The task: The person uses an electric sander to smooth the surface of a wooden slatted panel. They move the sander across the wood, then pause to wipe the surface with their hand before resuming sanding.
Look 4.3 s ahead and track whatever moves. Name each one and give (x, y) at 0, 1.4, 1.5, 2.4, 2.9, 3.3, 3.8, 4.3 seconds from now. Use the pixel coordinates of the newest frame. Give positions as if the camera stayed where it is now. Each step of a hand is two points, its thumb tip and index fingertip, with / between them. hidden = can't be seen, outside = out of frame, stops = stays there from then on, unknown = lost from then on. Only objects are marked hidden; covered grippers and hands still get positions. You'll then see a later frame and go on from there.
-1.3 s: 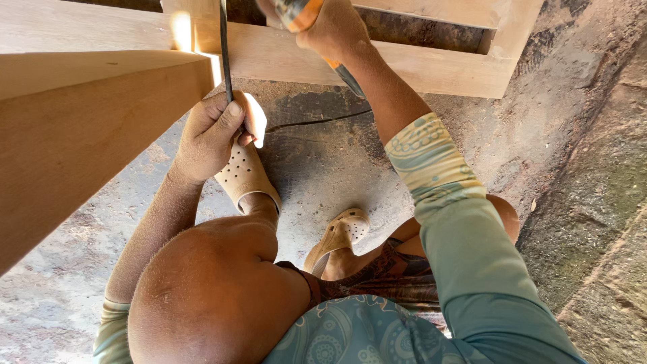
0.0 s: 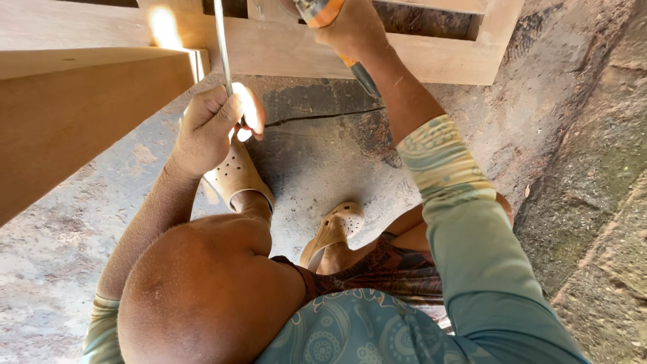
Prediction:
orange and grey electric sander: (329, 20) (312, 41) (313, 30) (307, 92) (291, 83) (287, 87) (255, 101) (334, 107)
black power cord: (231, 96) (224, 102) (224, 98) (227, 101) (216, 99) (212, 123) (202, 129) (222, 124)
left hand: (242, 94)/(255, 126) (233, 98)/(246, 126) (231, 99)/(244, 125) (235, 101)/(249, 129) (225, 97)/(239, 122) (220, 127)/(228, 146) (207, 131)/(220, 151) (232, 125)/(241, 148)
right hand: (309, 44)/(318, 23) (310, 65)/(323, 33) (306, 54)/(318, 26) (294, 107)/(307, 91) (273, 100)/(291, 88) (276, 97)/(292, 86) (246, 115)/(267, 100) (318, 117)/(333, 107)

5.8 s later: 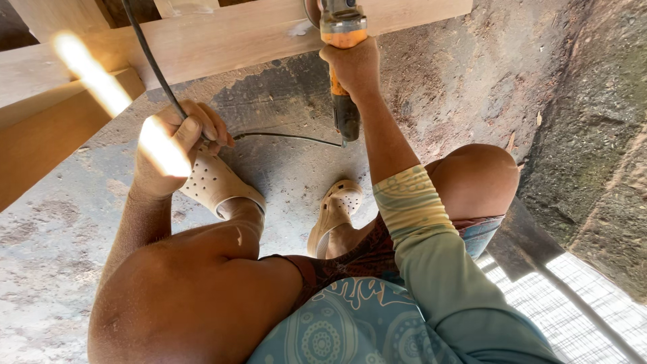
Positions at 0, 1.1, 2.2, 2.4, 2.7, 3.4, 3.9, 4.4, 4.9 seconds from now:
orange and grey electric sander: (344, 49) (328, 52) (311, 54) (296, 54) (266, 62) (381, 43) (329, 72) (386, 62) (371, 50)
black power cord: (186, 117) (188, 116) (175, 122) (175, 125) (173, 128) (220, 114) (203, 129) (228, 126) (247, 104)
left hand: (193, 120)/(207, 137) (199, 118)/(212, 138) (184, 120)/(202, 138) (182, 123)/(199, 138) (184, 126)/(198, 143) (230, 116)/(242, 133) (212, 131)/(225, 146) (239, 124)/(249, 140) (256, 105)/(268, 121)
right hand: (325, 54)/(337, 46) (309, 68)/(322, 53) (293, 62)/(309, 52) (278, 68)/(298, 54) (254, 78)/(272, 61) (361, 50)/(372, 38) (310, 86)/(321, 72) (365, 77)/(384, 61) (353, 59)/(374, 44)

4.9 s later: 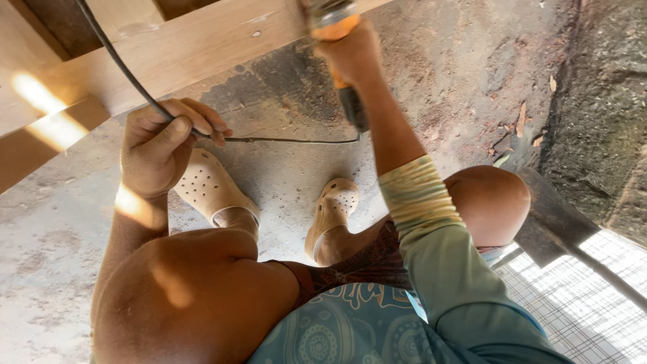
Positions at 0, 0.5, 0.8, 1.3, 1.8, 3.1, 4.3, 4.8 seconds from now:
orange and grey electric sander: (337, 38) (282, 61) (355, 46) (296, 43) (260, 75) (365, 23) outside outside
black power cord: (174, 120) (145, 127) (162, 131) (134, 124) (133, 122) (174, 75) (153, 79) (198, 16)
left hand: (184, 120)/(203, 134) (154, 128)/(178, 140) (174, 133)/(192, 141) (148, 129)/(165, 136) (152, 127)/(166, 137) (185, 83)/(197, 93) (130, 58)/(155, 87) (204, 12)/(225, 34)
right hand: (318, 51)/(340, 31) (275, 87)/(287, 62) (337, 58)/(354, 44) (277, 60)/(298, 41) (251, 95)/(264, 72) (341, 26)/(364, 14) outside outside

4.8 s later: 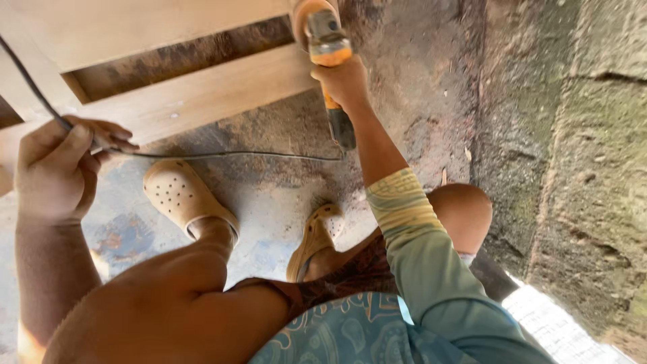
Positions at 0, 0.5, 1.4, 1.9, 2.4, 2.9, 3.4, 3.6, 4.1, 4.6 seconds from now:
orange and grey electric sander: (332, 61) (335, 62) (347, 60) (336, 73) (310, 95) (345, 90) (293, 106) (360, 100) (348, 100) (325, 82)
black power cord: (75, 129) (84, 122) (77, 121) (90, 116) (110, 104) (104, 113) (103, 112) (114, 110) (109, 110) (99, 117)
left hand: (83, 124)/(103, 142) (90, 123)/(107, 144) (85, 115)/(107, 136) (97, 114)/(115, 138) (118, 104)/(136, 124) (111, 112)/(126, 137) (115, 109)/(130, 134) (122, 105)/(139, 127) (116, 108)/(132, 132) (108, 114)/(126, 137)
right hand: (316, 70)/(327, 65) (320, 73)/(334, 64) (323, 70)/(333, 61) (320, 86)/(331, 76) (296, 109)/(309, 97) (328, 102)/(337, 94) (286, 122)/(300, 107) (335, 106)/(346, 98) (329, 111)/(338, 101) (310, 98)/(325, 87)

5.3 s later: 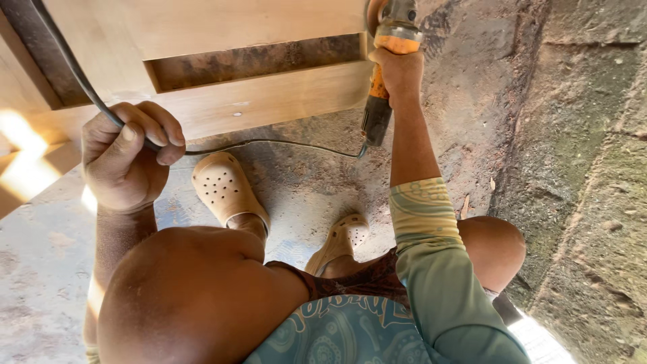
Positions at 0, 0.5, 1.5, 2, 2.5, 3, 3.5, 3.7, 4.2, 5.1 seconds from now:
orange and grey electric sander: (392, 53) (362, 59) (380, 35) (388, 14) (383, 0) (380, 1) (393, 29) (390, 38) (397, 45) (397, 45)
black power cord: (125, 127) (136, 93) (137, 85) (121, 79) (129, 78) (130, 66) (143, 74) (149, 72) (158, 69) (150, 75)
left hand: (128, 127)/(154, 144) (137, 87)/(160, 111) (139, 82)/(161, 105) (127, 77)/(150, 98) (131, 75)/(154, 97) (133, 66)/(157, 89) (150, 71)/(169, 95) (157, 71)/(175, 95) (166, 66)/(186, 91) (161, 70)/(182, 93)
right hand: (370, 54)/(377, 50) (343, 70)/(350, 62) (356, 38)/(366, 30) (367, 21)/(378, 11) outside (359, 5)/outside (367, 37)/(375, 30) (375, 47)/(385, 38) (370, 57)/(381, 47) (371, 54)/(383, 46)

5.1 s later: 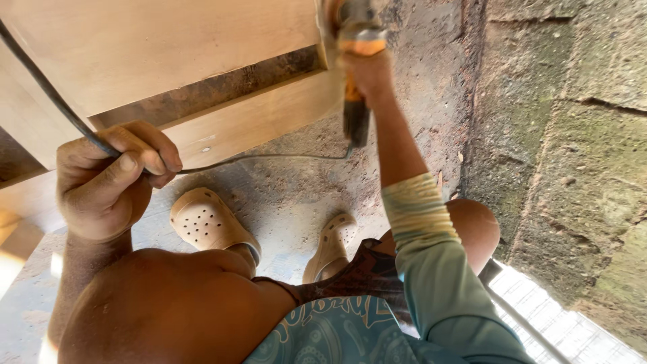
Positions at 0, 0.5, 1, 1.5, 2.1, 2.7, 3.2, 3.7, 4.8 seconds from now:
orange and grey electric sander: (360, 51) (343, 41) (298, 59) (190, 59) (170, 56) (286, 23) (301, 16) (99, 54) (279, 4)
black power cord: (119, 156) (125, 144) (23, 183) outside (132, 206) stops
left hand: (132, 152)/(159, 167) (131, 146)/(155, 163) (24, 185)/(67, 195) outside (134, 171)/(147, 176) (285, 69)/(294, 72) (305, 55)/(305, 62) (133, 98)/(169, 88) (282, 46)/(298, 68)
right hand: (335, 63)/(346, 52) (328, 47)/(335, 39) (277, 70)/(286, 63) (172, 81)/(187, 64) (158, 71)/(177, 55) (274, 30)/(288, 21) (275, 14)/(283, 19) (85, 77)/(108, 68) (255, 12)/(264, 20)

